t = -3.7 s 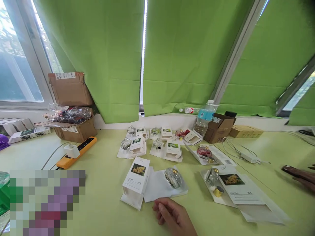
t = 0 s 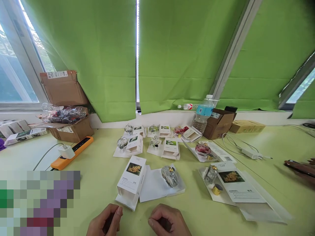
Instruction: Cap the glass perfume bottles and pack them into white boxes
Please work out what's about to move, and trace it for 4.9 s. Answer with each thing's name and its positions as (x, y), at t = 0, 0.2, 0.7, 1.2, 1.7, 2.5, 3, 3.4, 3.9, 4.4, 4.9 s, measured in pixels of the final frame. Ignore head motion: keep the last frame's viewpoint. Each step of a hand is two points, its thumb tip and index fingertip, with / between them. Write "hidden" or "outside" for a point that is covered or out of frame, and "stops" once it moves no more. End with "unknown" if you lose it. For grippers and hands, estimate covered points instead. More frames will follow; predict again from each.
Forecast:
white perfume box with yellow flower picture: (132, 180) (132, 180) (133, 176) (135, 179) (137, 182) (132, 177) (137, 163) (132, 157) (136, 163) (139, 164) (137, 168)
right hand: (150, 220)/(154, 229) (150, 215)/(155, 231) (152, 212)/(153, 228) (152, 211)/(152, 227) (151, 211)/(152, 226) (152, 211)/(152, 227) (152, 179)/(147, 169) (142, 158)/(139, 161) (146, 161)/(140, 162) (147, 160)/(148, 170) (145, 163)/(144, 173)

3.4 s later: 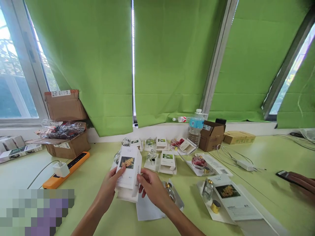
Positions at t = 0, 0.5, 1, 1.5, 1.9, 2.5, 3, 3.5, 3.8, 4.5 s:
white perfume box with yellow flower picture: (128, 172) (132, 178) (135, 178) (133, 183) (133, 184) (133, 180) (131, 178) (128, 174) (128, 174) (133, 176)
left hand: (128, 165)/(131, 166) (127, 176)/(134, 175) (130, 177)/(136, 175) (130, 177)/(134, 172) (131, 176)/(133, 174) (133, 179)/(133, 172) (127, 173)/(130, 166) (123, 169)/(126, 166) (124, 169)/(128, 166) (125, 170)/(124, 163)
right hand: (138, 173)/(135, 175) (141, 175)/(135, 177) (143, 174)/(143, 185) (141, 177)/(140, 188) (140, 179)/(139, 188) (142, 177)/(139, 176) (143, 176)/(138, 172) (140, 188)/(137, 168) (138, 189)/(138, 168) (140, 183)/(139, 168)

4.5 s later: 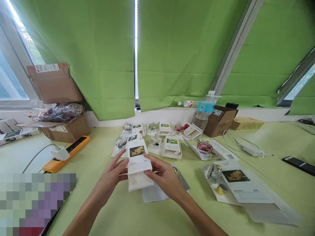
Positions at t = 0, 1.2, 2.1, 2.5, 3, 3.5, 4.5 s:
left hand: (129, 157)/(127, 149) (133, 169)/(135, 158) (132, 165)/(135, 157) (131, 165)/(135, 158) (133, 168)/(137, 158) (136, 170)/(138, 159) (137, 169)/(139, 162)
right hand: (146, 171)/(144, 155) (148, 169)/(145, 155) (149, 182)/(145, 167) (149, 178)/(143, 169) (151, 174)/(143, 169) stops

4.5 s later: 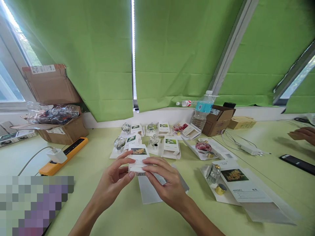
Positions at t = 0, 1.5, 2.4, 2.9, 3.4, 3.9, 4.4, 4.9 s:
white perfume box with yellow flower picture: (138, 160) (138, 159) (138, 159) (138, 159) (137, 156) (137, 159) (137, 165) (140, 172)
left hand: (134, 171)/(137, 163) (130, 168)/(134, 162) (129, 167)/(133, 163) (129, 167)/(133, 165) (129, 166)/(133, 164) (131, 165)/(129, 151) (132, 169)/(136, 157) (137, 178)/(135, 154)
right hand: (150, 173)/(143, 170) (150, 170)/(145, 157) (149, 169)/(145, 158) (149, 167)/(145, 159) (148, 167)/(148, 153) (145, 173)/(141, 163) (147, 169)/(142, 160) (146, 172)/(137, 162)

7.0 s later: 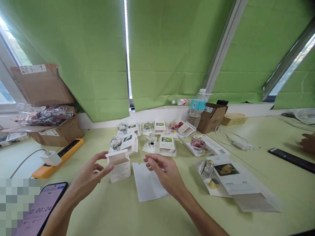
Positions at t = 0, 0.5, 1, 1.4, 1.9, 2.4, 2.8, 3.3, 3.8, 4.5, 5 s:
plain white cardboard insert: (149, 183) (149, 183) (149, 183) (149, 183) (149, 183) (149, 183) (149, 183) (149, 183) (155, 187) (156, 190) (148, 171)
clear glass perfume bottle: (170, 173) (170, 173) (170, 173) (170, 173) (170, 173) (170, 173) (170, 173) (167, 174) (162, 166) (162, 162) hidden
left hand: (112, 165)/(109, 156) (127, 175)/(120, 188) (141, 178)/(135, 193) (144, 182)/(139, 186) (148, 182)/(142, 178) (146, 181)/(140, 177) (145, 181)/(140, 176) (144, 182)/(140, 176) (144, 185)/(144, 180) (136, 176)/(139, 171) (131, 169)/(131, 161)
right hand: (150, 159)/(145, 157) (168, 148)/(162, 146) (170, 146)/(164, 147) (174, 158)/(169, 159) (176, 172)/(167, 169) unknown

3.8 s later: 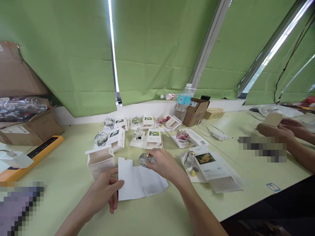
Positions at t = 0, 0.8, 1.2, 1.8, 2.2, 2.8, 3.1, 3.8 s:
plain white cardboard insert: (140, 180) (141, 184) (133, 165) (126, 172) (132, 177) (127, 175) (125, 176) (126, 173)
left hand: (127, 180)/(129, 175) (118, 172)/(123, 166) (112, 165)/(114, 156) (116, 180)/(123, 199) unknown
right hand: (149, 161)/(150, 162) (156, 141)/(153, 150) (152, 157)/(148, 150) (146, 157)/(142, 156) (142, 160)/(136, 160) (145, 153)/(135, 155) (141, 169)/(133, 156) (140, 164)/(135, 167)

